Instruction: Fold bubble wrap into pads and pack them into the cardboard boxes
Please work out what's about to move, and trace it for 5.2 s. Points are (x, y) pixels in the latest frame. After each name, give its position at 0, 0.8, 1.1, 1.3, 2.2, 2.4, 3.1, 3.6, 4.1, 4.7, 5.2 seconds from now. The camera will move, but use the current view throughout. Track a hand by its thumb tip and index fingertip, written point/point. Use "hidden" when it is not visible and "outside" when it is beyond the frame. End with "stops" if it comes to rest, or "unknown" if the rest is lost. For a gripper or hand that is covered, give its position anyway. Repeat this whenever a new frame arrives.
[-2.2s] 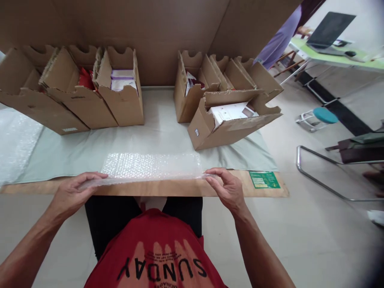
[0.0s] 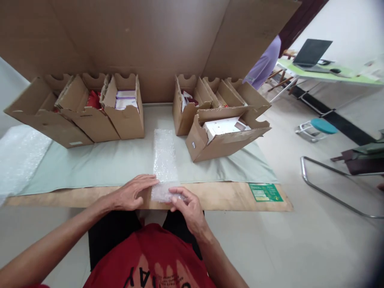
long bubble wrap sheet: (165, 166) (161, 155) (162, 162) (163, 163) (161, 162) (161, 162) (179, 185) (247, 106) (207, 125) (214, 127) (214, 127)
left hand: (140, 194)/(159, 181) (154, 175)/(155, 164) (152, 179)/(157, 176) (153, 172)/(155, 168) (154, 163)/(153, 157) (150, 167)/(146, 159) (175, 192)/(174, 163) (212, 149)/(220, 137) (208, 150)/(216, 141) (200, 156)/(197, 138) unknown
right hand: (171, 196)/(168, 191) (168, 179)/(162, 172) (168, 176)/(163, 174) (170, 173)/(167, 166) (165, 176)/(162, 165) (167, 170)/(163, 163) (182, 190)/(179, 183) (253, 109)/(255, 111) (209, 129)/(209, 128) (285, 122)/(281, 122) (250, 142)/(250, 134)

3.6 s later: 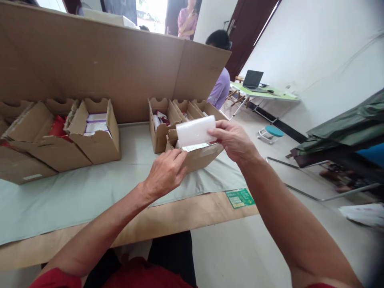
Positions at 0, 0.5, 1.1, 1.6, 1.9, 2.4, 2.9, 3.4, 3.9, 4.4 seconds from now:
long bubble wrap sheet: (196, 131) (174, 144) (178, 147) (178, 147) (135, 169) (130, 192) (116, 191) (90, 199) (122, 185) (131, 163)
cardboard box with white carton: (199, 152) (199, 152) (199, 152) (193, 153) (162, 167) (172, 186) (161, 178) (130, 178) (131, 169) (131, 154)
left hand: (182, 165)/(188, 154) (179, 166)/(185, 157) (174, 172)/(170, 155) unknown
right hand: (206, 129)/(210, 129) (179, 146)/(180, 144) (234, 136)/(232, 136) (214, 154)/(215, 147) (191, 175)/(197, 155) (195, 199)/(209, 175) (195, 198)/(200, 175) (166, 168)/(164, 157) (158, 154)/(158, 149) (152, 166)/(148, 157)

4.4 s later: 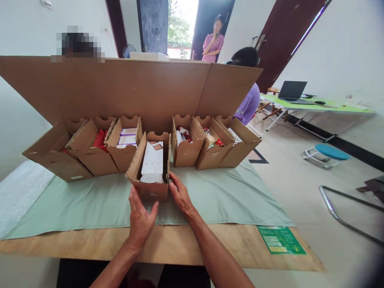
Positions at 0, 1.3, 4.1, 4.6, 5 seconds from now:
cardboard box with white carton: (151, 169) (158, 143) stops
short bubble wrap sheet: hidden hidden outside (125, 235) (149, 255)
left hand: (155, 199)/(131, 185) (148, 203)/(149, 191) outside (83, 253)/(97, 232) outside

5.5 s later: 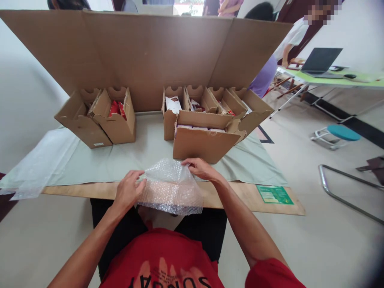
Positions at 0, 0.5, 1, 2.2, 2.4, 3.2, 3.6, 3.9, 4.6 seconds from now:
cardboard box with purple-and-white cartons: (204, 138) (204, 138) (203, 139) (229, 138) stops
short bubble wrap sheet: (170, 187) (157, 178) (154, 182) (153, 179) (152, 179) (158, 161) stops
left hand: (144, 180)/(144, 175) (131, 171)/(127, 165) (129, 173)/(123, 166) (129, 172)/(125, 166) (127, 176)/(130, 172) (150, 158)/(153, 150) (144, 165)/(140, 155) (155, 157)/(154, 148) (145, 180)/(145, 168)
right hand: (189, 168)/(180, 166) (201, 155)/(196, 149) (233, 142)/(236, 130) (197, 174)/(195, 169) (180, 171)/(176, 164) (170, 156)/(166, 148) (173, 159)/(176, 149) (162, 154)/(163, 145) (173, 181)/(171, 171)

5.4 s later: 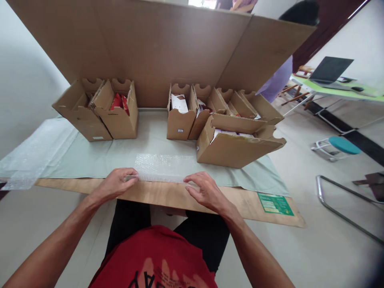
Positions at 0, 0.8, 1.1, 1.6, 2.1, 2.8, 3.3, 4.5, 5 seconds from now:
cardboard box with purple-and-white cartons: (235, 143) (235, 143) (235, 143) (235, 143) (235, 143) (235, 143) (235, 143) (235, 143) (203, 155)
short bubble wrap sheet: (163, 169) (163, 169) (162, 169) (161, 177) (225, 147) (248, 127) (241, 134) (242, 135) (204, 150)
left hand: (136, 177)/(138, 180) (137, 165)/(135, 167) (134, 165)/(129, 160) (136, 167)/(130, 168) (174, 134)/(170, 136) (222, 119)/(223, 122) (218, 134)/(220, 136) (211, 142)/(201, 127) (179, 157)/(171, 148)
right hand: (188, 185)/(183, 184) (189, 175)/(189, 165) (189, 169)/(193, 162) (193, 173)/(196, 178) (278, 153)/(279, 139) (279, 131)/(274, 134) (262, 136)/(258, 137) (287, 151)/(286, 140) (230, 178)/(232, 161)

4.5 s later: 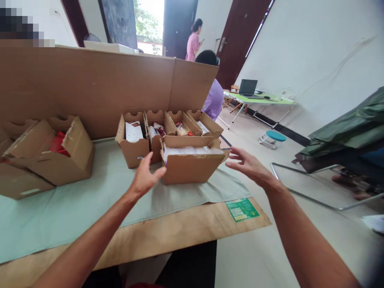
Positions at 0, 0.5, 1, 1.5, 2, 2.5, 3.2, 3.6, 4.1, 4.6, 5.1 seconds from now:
cardboard box with purple-and-white cartons: (191, 161) (158, 180) (108, 177) (114, 169) (102, 147) (109, 139) stops
short bubble wrap sheet: (191, 150) (158, 175) (110, 171) (113, 165) (96, 135) (104, 129) (103, 126) stops
small white label: hidden hidden hidden (80, 188) (80, 188) (80, 188) (79, 191) (60, 196) outside outside outside
left hand: (163, 165)/(153, 150) (130, 192)/(125, 180) (72, 182)/(64, 171) (102, 200)/(93, 181) (82, 168)/(87, 159) (103, 161)/(100, 150) (78, 193)/(82, 189) (52, 196)/(58, 197) outside outside outside
right hand: (224, 160)/(224, 148) (184, 201)/(185, 180) (131, 221)/(134, 196) (129, 206)/(139, 183) (108, 187)/(122, 165) (120, 193)/(117, 185) (119, 193)/(115, 191) (119, 193)/(115, 192) (116, 193)/(115, 191) stops

